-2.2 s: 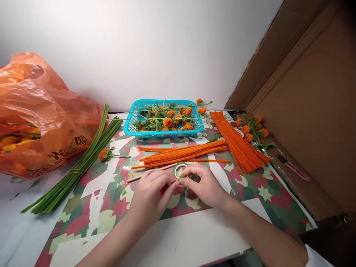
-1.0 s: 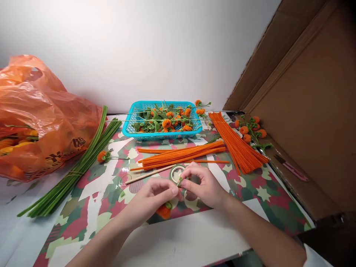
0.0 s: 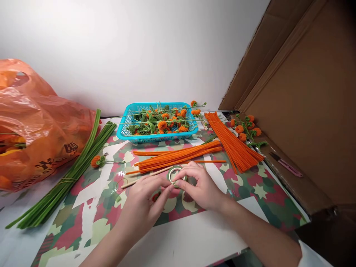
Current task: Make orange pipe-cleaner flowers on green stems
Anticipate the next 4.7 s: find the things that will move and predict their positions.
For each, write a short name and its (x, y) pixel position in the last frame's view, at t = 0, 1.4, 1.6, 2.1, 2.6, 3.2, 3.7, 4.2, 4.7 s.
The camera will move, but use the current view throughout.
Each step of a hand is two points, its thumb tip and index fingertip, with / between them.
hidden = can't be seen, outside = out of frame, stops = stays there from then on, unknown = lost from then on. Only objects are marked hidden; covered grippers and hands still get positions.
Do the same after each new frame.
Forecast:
orange pipe-cleaner flower on green stem: (158, 195) (161, 199) (157, 193) (158, 197) (164, 216) (162, 218) (161, 219) (146, 193) (129, 162)
green floral tape roll: (175, 175) (173, 176) (173, 176) (172, 177) (172, 177) (172, 177) (172, 176) (172, 176) (171, 181)
left hand: (173, 187)/(174, 193) (178, 194)/(175, 200) (176, 189)/(174, 199) (177, 192)/(176, 201) (177, 192)/(175, 205) (176, 192)/(177, 207) (173, 188)/(170, 203) (172, 190)/(169, 200) (114, 152)/(123, 157)
right hand: (176, 181)/(172, 184) (175, 185)/(175, 189) (176, 184)/(174, 185) (175, 186)/(175, 191) (175, 188)/(176, 192) (176, 186)/(175, 190) (176, 184)/(176, 190) (173, 189)/(175, 196) (172, 185)/(163, 180)

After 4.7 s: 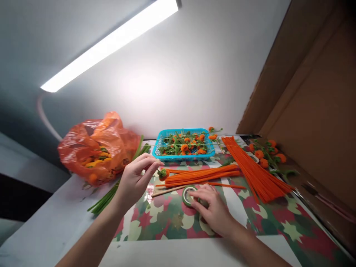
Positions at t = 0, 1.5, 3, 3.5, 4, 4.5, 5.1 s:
orange pipe-cleaner flower on green stem: (163, 174) (164, 192) (174, 178) (175, 177) (175, 180) (177, 181) (170, 174)
left hand: (156, 165)/(160, 170) (156, 176)/(150, 182) (174, 177)/(173, 174) (177, 178)/(178, 173) (178, 181)/(180, 179) (176, 178)/(171, 168) (170, 178)/(168, 170)
right hand: (190, 200)/(184, 194) (163, 201)/(160, 185) (175, 181)/(168, 172) (177, 181)/(168, 172) (175, 184)/(168, 176) (175, 186)/(170, 180) (175, 180)/(176, 178)

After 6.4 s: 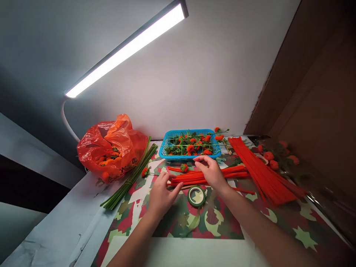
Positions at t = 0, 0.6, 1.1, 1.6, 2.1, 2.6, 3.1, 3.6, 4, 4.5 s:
orange pipe-cleaner flower on green stem: (185, 168) (187, 157) (185, 168) (179, 181) (115, 153) hidden hidden hidden hidden hidden
left hand: (180, 181)/(176, 179) (188, 158)/(187, 157) (174, 176)/(172, 173) (180, 188)/(183, 194) (122, 162)/(129, 166) (113, 134)/(115, 142) (174, 178)/(175, 174) (176, 182)/(178, 176) (174, 177)/(179, 172) (172, 173)/(167, 164)
right hand: (195, 162)/(193, 162) (200, 157)/(198, 158) (189, 164)/(186, 163) (181, 188)/(177, 174) (191, 166)/(188, 157) (205, 152)/(200, 148) (205, 206)/(199, 198) (196, 176)/(195, 175) (198, 184)/(193, 171) (197, 173)/(193, 169)

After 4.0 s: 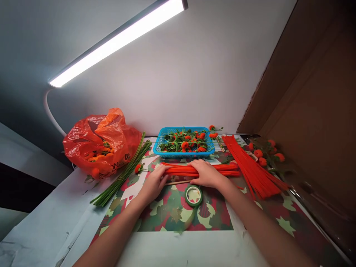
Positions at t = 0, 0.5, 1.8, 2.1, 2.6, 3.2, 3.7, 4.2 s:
single orange pipe cleaner: hidden hidden (179, 153) (184, 145) (182, 129) (179, 139) (180, 140) (184, 151)
single orange pipe cleaner: hidden hidden (183, 153) (184, 138) (201, 126) (195, 140) (196, 141) (213, 172)
left hand: (168, 174)/(173, 169) (166, 170)/(161, 160) (162, 166)/(158, 160) (182, 152)/(183, 145) (186, 134)/(185, 148) (176, 140)/(178, 142) (190, 145)/(188, 146) (189, 150)/(187, 155)
right hand: (191, 180)/(187, 168) (191, 170)/(188, 165) (195, 160)/(192, 160) (193, 150)/(193, 155) (199, 139)/(195, 131) (205, 143)/(198, 145) (195, 145)/(192, 150) (196, 149)/(192, 159)

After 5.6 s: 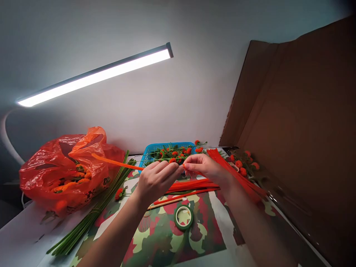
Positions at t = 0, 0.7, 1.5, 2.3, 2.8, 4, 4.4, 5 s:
single orange pipe cleaner: (139, 168) (161, 179) (160, 192) (160, 190) (162, 178) (142, 179) (141, 180) (136, 178)
single orange pipe cleaner: (192, 169) (217, 163) (217, 163) (216, 162) (207, 166) (216, 160) (211, 163) (209, 169)

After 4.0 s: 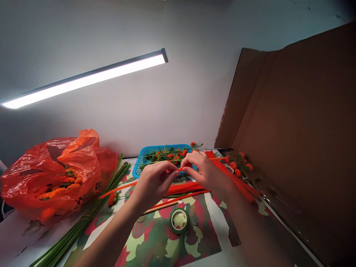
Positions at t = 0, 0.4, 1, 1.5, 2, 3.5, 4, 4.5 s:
single orange pipe cleaner: (137, 182) (135, 184) (130, 182) (156, 182) (126, 183) (127, 197) (166, 176) (153, 220)
single orange pipe cleaner: (210, 162) (206, 165) (204, 171) (211, 149) (195, 149) (212, 141) (200, 144) (207, 141)
left hand: (178, 172)/(176, 177) (177, 171)/(177, 170) (176, 172)/(179, 172) (175, 168)/(172, 176) (168, 166)/(171, 165) (176, 172)/(178, 173) (172, 175)/(172, 183) (180, 178)/(175, 184)
right hand: (183, 168)/(183, 172) (183, 164)/(184, 170) (181, 169)/(183, 176) (181, 164)/(179, 169) (187, 156)/(186, 170) (179, 162)/(187, 174) (175, 167)/(185, 178) (176, 170)/(183, 181)

